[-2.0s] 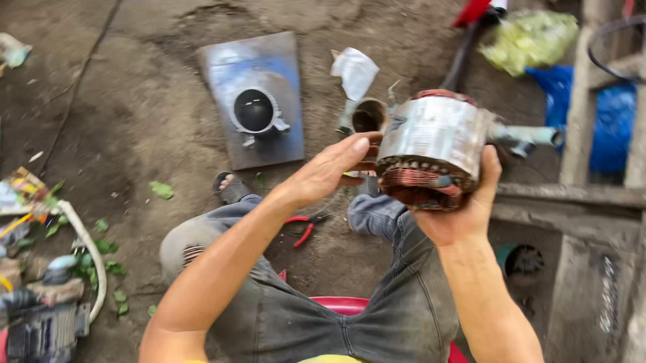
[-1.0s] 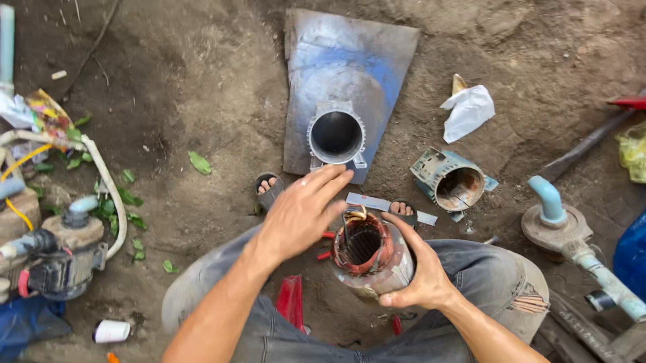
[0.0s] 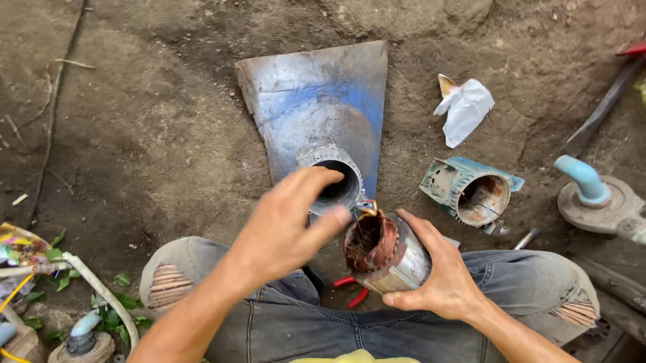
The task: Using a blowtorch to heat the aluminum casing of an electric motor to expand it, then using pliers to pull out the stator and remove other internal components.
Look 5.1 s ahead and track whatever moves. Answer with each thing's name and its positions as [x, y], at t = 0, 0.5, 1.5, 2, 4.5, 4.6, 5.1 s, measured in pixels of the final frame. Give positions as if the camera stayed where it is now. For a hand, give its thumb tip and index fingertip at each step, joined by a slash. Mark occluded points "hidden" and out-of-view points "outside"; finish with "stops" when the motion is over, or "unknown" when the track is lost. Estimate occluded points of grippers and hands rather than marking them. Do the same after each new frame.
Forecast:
motor stator with copper windings: [389, 252] [383, 352] [366, 294] [385, 258] [329, 226] [327, 222] [327, 210]
left hand: [350, 227]/[345, 197] outside/[341, 278] [323, 261]/[317, 252] [338, 235]/[327, 225] outside outside [340, 226]/[311, 211]
right hand: [388, 305]/[399, 217] outside/[417, 318] [365, 357]/[412, 266] [388, 315]/[426, 220] [334, 262]/[330, 202] [334, 257]/[328, 197] [352, 241]/[331, 200]

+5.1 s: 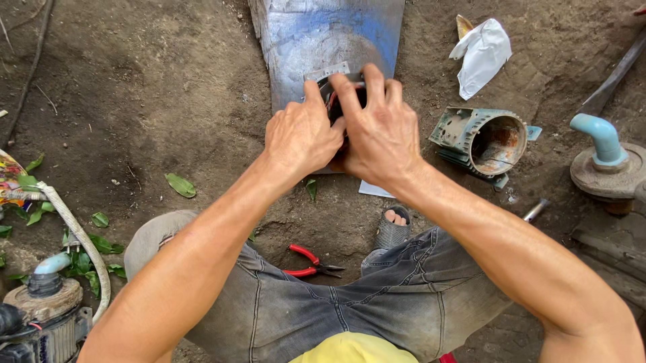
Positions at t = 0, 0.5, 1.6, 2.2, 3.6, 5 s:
motor stator with copper windings: [333, 101] [342, 117] [338, 109] [337, 109] [340, 113] [338, 115]
left hand: [347, 119]/[315, 107] [323, 123]/[313, 103] [319, 115]/[313, 87] [324, 117]/[308, 95] [321, 117]/[311, 94] [316, 123]/[313, 100]
right hand: [357, 146]/[340, 81] [356, 108]/[369, 80] [359, 96]/[358, 84] [360, 95]/[357, 84] [356, 104]/[355, 88] [353, 105]/[347, 91]

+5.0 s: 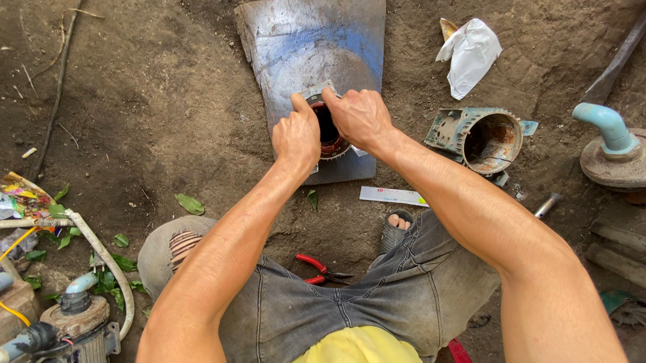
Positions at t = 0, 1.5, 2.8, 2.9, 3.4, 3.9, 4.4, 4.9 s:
red-handled needle-nose pliers: [322, 272] [322, 272] hidden hidden hidden [397, 143] outside [293, 2]
left hand: [307, 136]/[301, 115] [213, 106]/[177, 101] [242, 97]/[245, 81] [238, 89]/[239, 75] [229, 95]/[233, 82] [213, 148]/[216, 119] [230, 221]/[245, 187] [229, 225]/[249, 182]
right hand: [339, 116]/[332, 103] [331, 119]/[342, 94] [306, 273]/[297, 259] [311, 272]/[305, 245] [410, 208]/[397, 206] [419, 140]/[412, 132] [308, 22]/outside outside

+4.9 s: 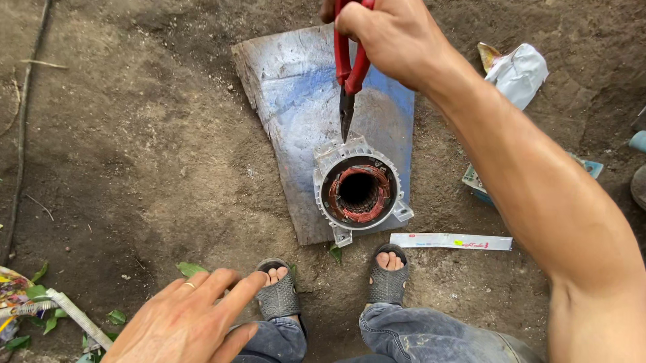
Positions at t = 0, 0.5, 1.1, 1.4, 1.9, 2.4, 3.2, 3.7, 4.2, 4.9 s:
motor stator with copper windings: [357, 190] [357, 190] [379, 221] [383, 216] [390, 230] [381, 214] [375, 214] [368, 173] [373, 171] [356, 159]
silver finned aluminum motor casing: [356, 188] [360, 191] [373, 198] [375, 197] [368, 187] [376, 204] [372, 206] [366, 169] [374, 167] [369, 149]
red-handled needle-nose pliers: [348, 79] [348, 93] [438, 130] [470, 138] [528, 172] [502, 267] [442, 260] [431, 247] [428, 249] [435, 236]
left hand: [255, 336]/[276, 276] [244, 353]/[244, 295] [243, 355]/[245, 302] [265, 329]/[263, 283] [490, 181]/[483, 171] [504, 257]/[494, 250] [471, 265]/[471, 255] [459, 259]/[466, 257] [457, 265]/[465, 265] [489, 218]/[500, 237]
right hand: [345, 32]/[324, 29] [333, 27]/[331, 40] [473, 62]/[484, 71] [484, 61]/[495, 61] [565, 129]/[539, 144] [498, 280]/[495, 273] [448, 286]/[446, 279] [441, 284]/[432, 274] [439, 283]/[431, 273] [483, 244]/[469, 214]

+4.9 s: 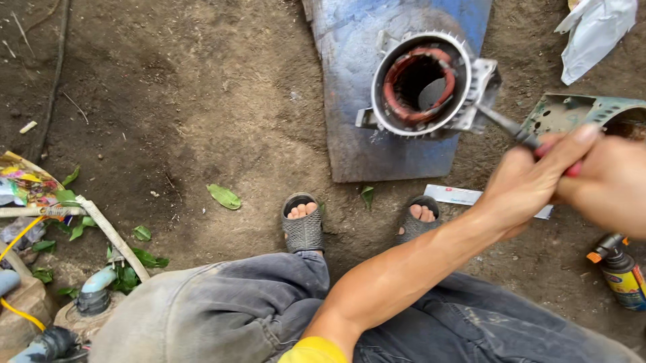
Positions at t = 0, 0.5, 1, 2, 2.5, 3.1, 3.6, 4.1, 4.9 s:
motor stator with copper windings: [420, 85] [399, 66] [364, 54] [394, 87] [399, 78] [403, 68] [407, 83] [443, 87] [495, 93]
silver finned aluminum motor casing: [426, 86] [421, 80] [396, 77] [349, 50] [351, 56] [435, 87] [448, 94] [443, 87] [443, 87]
red-handled needle-nose pliers: [530, 141] [527, 80] [451, 75] [410, 4] [500, 51] [483, 60] [516, 132] [549, 155] [471, 198]
left hand: [590, 133]/[592, 162] [581, 32]/[617, 68] [483, 43]/[535, 61] outside unknown

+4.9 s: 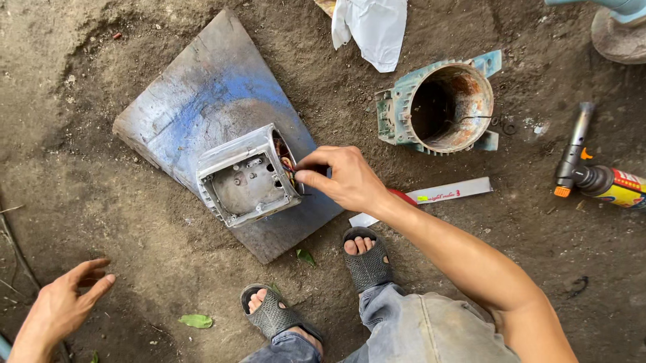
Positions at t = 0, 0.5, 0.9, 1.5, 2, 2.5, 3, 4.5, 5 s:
motor stator with copper windings: [285, 161] [285, 164] [287, 164] [286, 159] [285, 162] [291, 155] hidden [198, 205] [200, 203]
silver finned aluminum motor casing: [249, 176] [249, 176] [249, 176] [249, 176] [249, 176] [249, 176] [249, 176] [162, 230] [161, 230]
red-handled needle-nose pliers: [401, 197] [401, 197] [401, 197] [401, 197] [401, 197] [401, 197] [401, 197] [261, 154] [255, 157]
left hand: [114, 283]/[111, 268] [119, 284]/[116, 268] [121, 285]/[119, 267] [126, 295]/[121, 273] [101, 325]/[93, 299] [114, 317]/[113, 300] [124, 347]/[117, 320] [230, 353]/[236, 328] [228, 361]/[237, 330]
right hand: [299, 181]/[299, 176] [300, 176]/[299, 167] [301, 179]/[290, 161] [299, 182]/[290, 178] [301, 186]/[289, 167] [310, 168]/[309, 164] [316, 187]/[300, 159] [226, 181]/[196, 136] [219, 182]/[205, 152]

